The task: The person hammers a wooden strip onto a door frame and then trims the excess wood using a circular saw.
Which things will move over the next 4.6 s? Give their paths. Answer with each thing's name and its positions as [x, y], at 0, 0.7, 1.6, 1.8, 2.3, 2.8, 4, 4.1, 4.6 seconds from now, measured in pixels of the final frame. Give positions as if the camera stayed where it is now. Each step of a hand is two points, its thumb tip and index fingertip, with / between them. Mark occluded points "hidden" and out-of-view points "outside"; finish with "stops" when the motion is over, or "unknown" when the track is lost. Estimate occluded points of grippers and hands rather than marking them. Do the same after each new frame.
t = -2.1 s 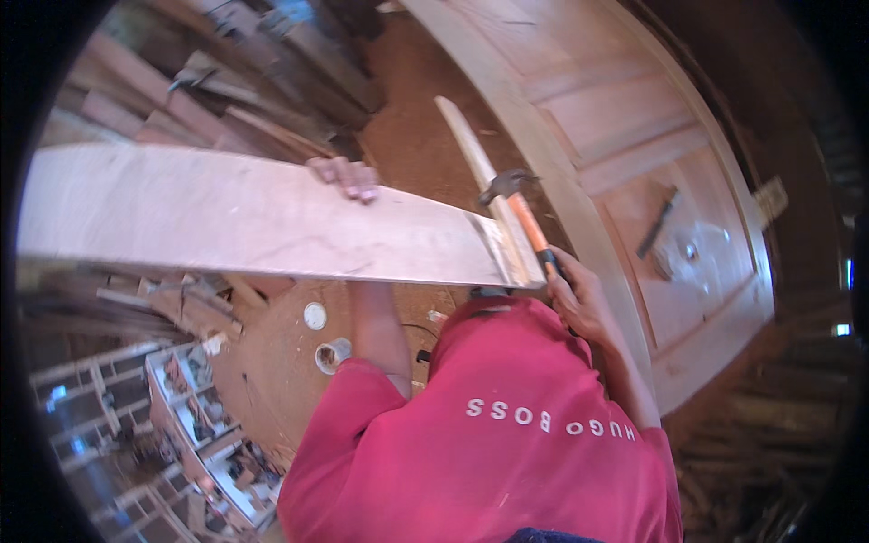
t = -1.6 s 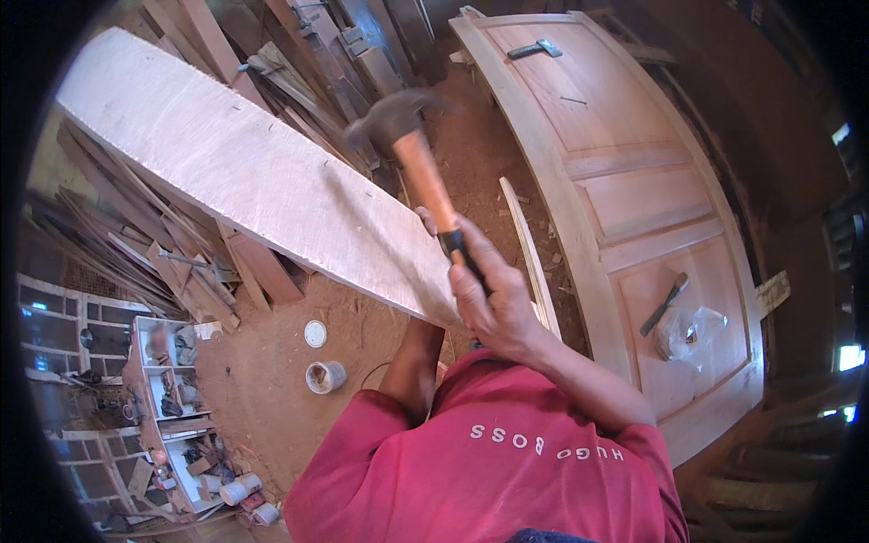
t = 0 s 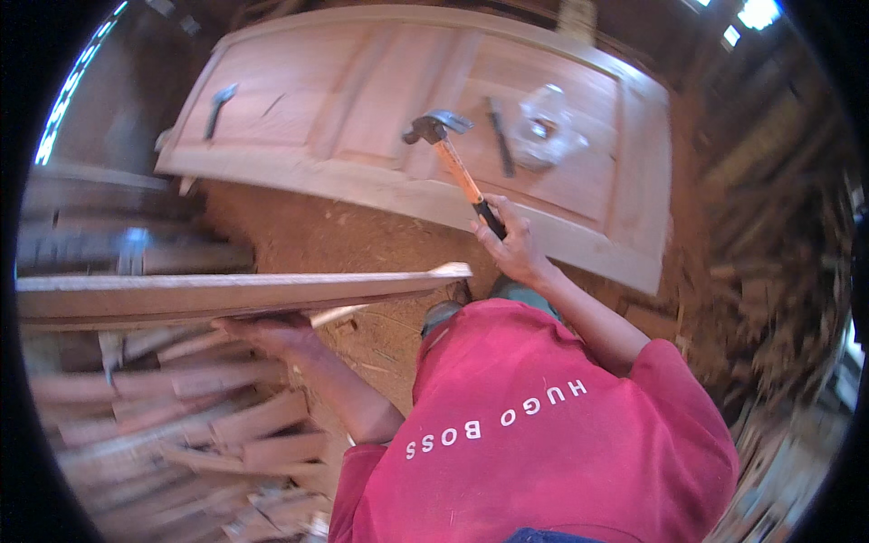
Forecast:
plywood guide board with wooden strips: [251, 296] [462, 122] [628, 193] [626, 193] [624, 198] [626, 199] [630, 175] [633, 174] [626, 185]
claw hammer with orange and black handle: [462, 176] [540, 225] stops
left hand: [220, 323]/[226, 291] [485, 115]/[475, 111] [638, 180]/[624, 167] [635, 175]/[623, 161] [635, 174]/[628, 164] [642, 177]/[632, 168] [634, 145]/[620, 123] stops
right hand: [472, 228]/[475, 203] [548, 236]/[532, 239] [624, 312]/[619, 314] [621, 307]/[613, 309] [626, 307]/[616, 306] [625, 309]/[611, 310] [621, 314]/[611, 320] stops

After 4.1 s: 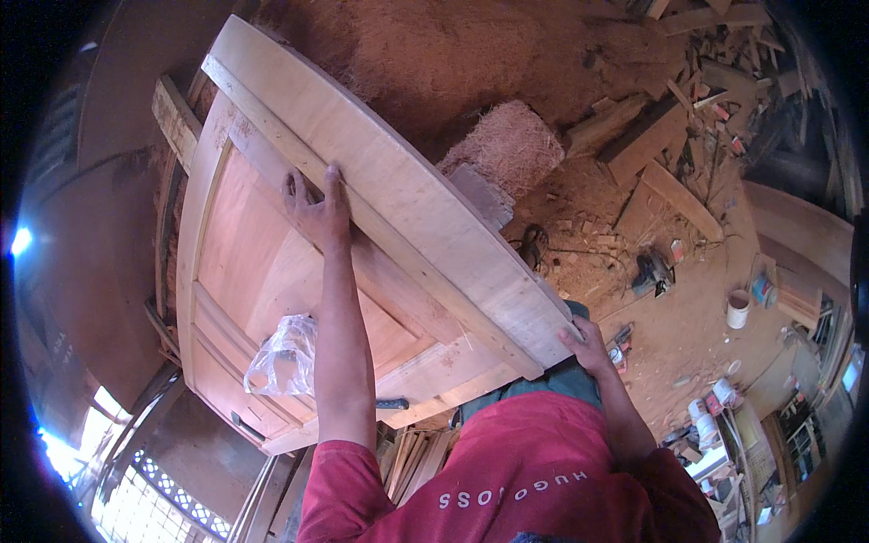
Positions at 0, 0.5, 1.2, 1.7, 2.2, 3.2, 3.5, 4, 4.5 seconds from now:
plywood guide board with wooden strips: [379, 194] [394, 208] [432, 236] [432, 271] [458, 270] [447, 248] stops
claw hammer with orange and black handle: [382, 405] [382, 405] [382, 405] [346, 389] [414, 432] [610, 321] [618, 332] [611, 338] [605, 344]
left hand: [333, 168]/[295, 170] [330, 165]/[297, 167] [323, 207]/[295, 200] [334, 374]/[323, 375] [394, 404]/[399, 404] [495, 206]/[477, 204] stops
right hand: [558, 333]/[559, 327] [556, 334]/[559, 319] [550, 323]/[554, 309] [555, 351]/[579, 336] [461, 441]/[453, 421] [609, 357]/[603, 358] [624, 367]/[614, 367] [621, 373]/[615, 378] [616, 377]/[614, 384]

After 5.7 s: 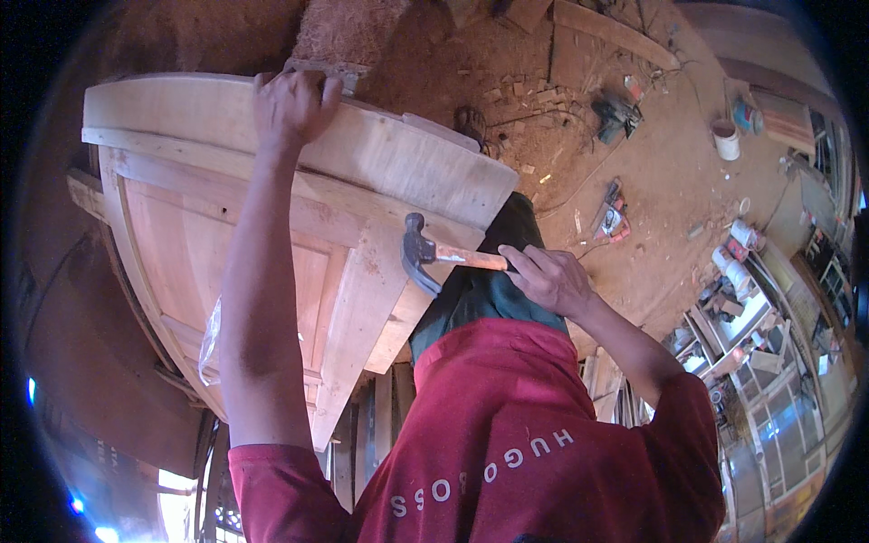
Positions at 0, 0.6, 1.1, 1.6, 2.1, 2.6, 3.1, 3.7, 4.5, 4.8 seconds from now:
plywood guide board with wooden strips: [299, 147] [367, 166] [292, 125] [280, 139] [262, 138] [212, 126] [203, 122] stops
claw hammer with orange and black handle: [472, 258] [568, 175] [579, 181] [503, 116] [520, 111] [537, 128] stops
left hand: [331, 75]/[316, 81] [321, 58]/[307, 41] [183, 149]/[159, 169] [158, 130]/[149, 141] [157, 131]/[146, 144] [154, 135]/[140, 147] stops
right hand: [512, 273]/[508, 252] [569, 219]/[566, 207] [575, 218]/[574, 218] [492, 170]/[521, 166] [502, 170]/[528, 161] [519, 183]/[543, 173] [526, 183]/[543, 171] stops

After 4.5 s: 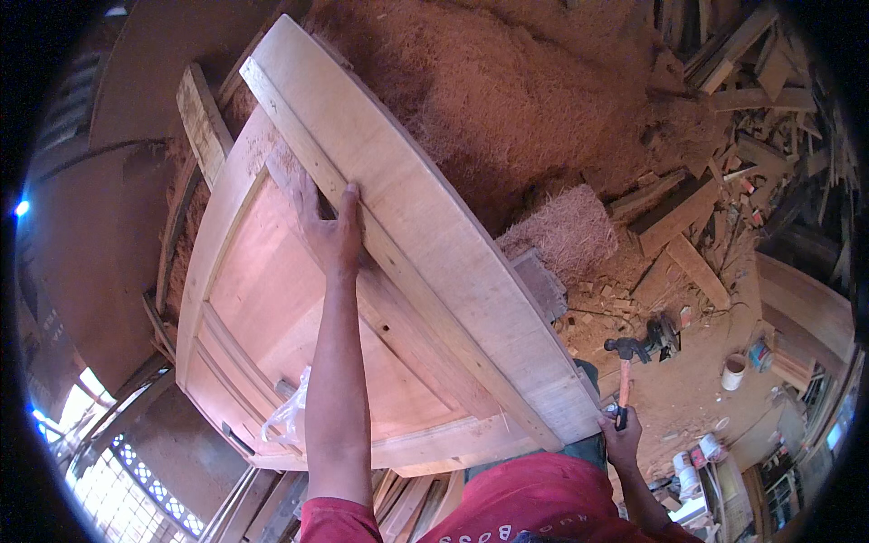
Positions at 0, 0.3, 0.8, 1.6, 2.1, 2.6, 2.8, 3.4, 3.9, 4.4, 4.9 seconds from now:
plywood guide board with wooden strips: [411, 228] [412, 226] [414, 226] [452, 268] [465, 286] [422, 239] [414, 219] [406, 206] [410, 209] [431, 233] [431, 233]
claw hammer with orange and black handle: [625, 384] [624, 384] [626, 382] [654, 313] [655, 307] [460, 98] [373, 37] [334, 20] [343, 17] [347, 213] [338, 240]
left hand: [350, 185]/[312, 169] [354, 185]/[310, 169] [356, 184]/[304, 173] [350, 180]/[308, 163] [350, 171]/[315, 154] [359, 182]/[321, 163] [356, 185]/[320, 167] [361, 190]/[325, 167] [364, 187]/[328, 163] [364, 180]/[307, 169] [373, 180]/[308, 169]
right hand: [602, 420]/[614, 411] [601, 419]/[613, 413] [601, 418]/[615, 411] [647, 360]/[657, 342] [630, 282]/[625, 262] [472, 139]/[467, 125] [389, 73]/[388, 67] [357, 50]/[356, 52] [375, 58]/[377, 59] [440, 230]/[431, 192] [434, 231]/[414, 197]

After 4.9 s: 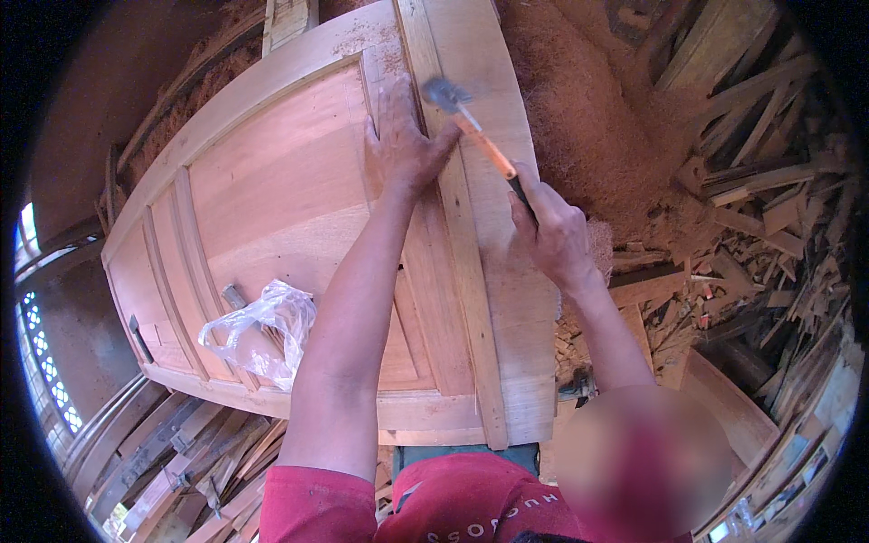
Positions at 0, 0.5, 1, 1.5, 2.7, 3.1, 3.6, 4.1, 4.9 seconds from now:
claw hammer with orange and black handle: [489, 149] [448, 16] [482, 34] [488, 211] [324, 328] stops
blue and silver circular saw: hidden hidden hidden hidden [582, 383] [582, 383] [582, 383] [583, 438] [548, 489]
left hand: [460, 126]/[401, 82] [462, 122]/[402, 79] [460, 120]/[417, 80] [421, 103]/[424, 80] [480, 197]/[490, 166] [549, 353]/[535, 342] [513, 373]/[534, 351] [538, 362]/[567, 337] [395, 416]/[411, 403]
right hand: [515, 195]/[517, 158] [469, 63]/[474, 37] [498, 90]/[507, 60] [513, 259]/[518, 220] [502, 479]/[503, 466] [550, 438]/[551, 435] [568, 368]/[571, 364] [582, 438]/[589, 432] [531, 505]/[546, 490]

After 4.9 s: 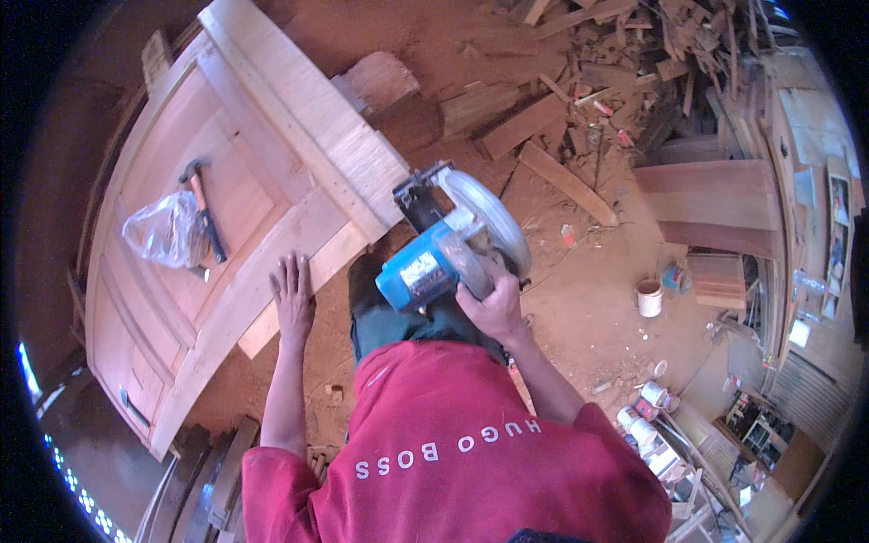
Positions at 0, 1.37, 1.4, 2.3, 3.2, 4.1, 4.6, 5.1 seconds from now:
blue and silver circular saw: [455, 242] [413, 231] [414, 231] [416, 217] [399, 206] [384, 190] [392, 193] [473, 244]
right hand: [460, 285]/[466, 257] [402, 274]/[407, 243] [401, 273]/[406, 242] [363, 263]/[377, 231] [345, 246]/[358, 215] [330, 231]/[344, 199] [338, 232]/[351, 202] [434, 285]/[442, 255]

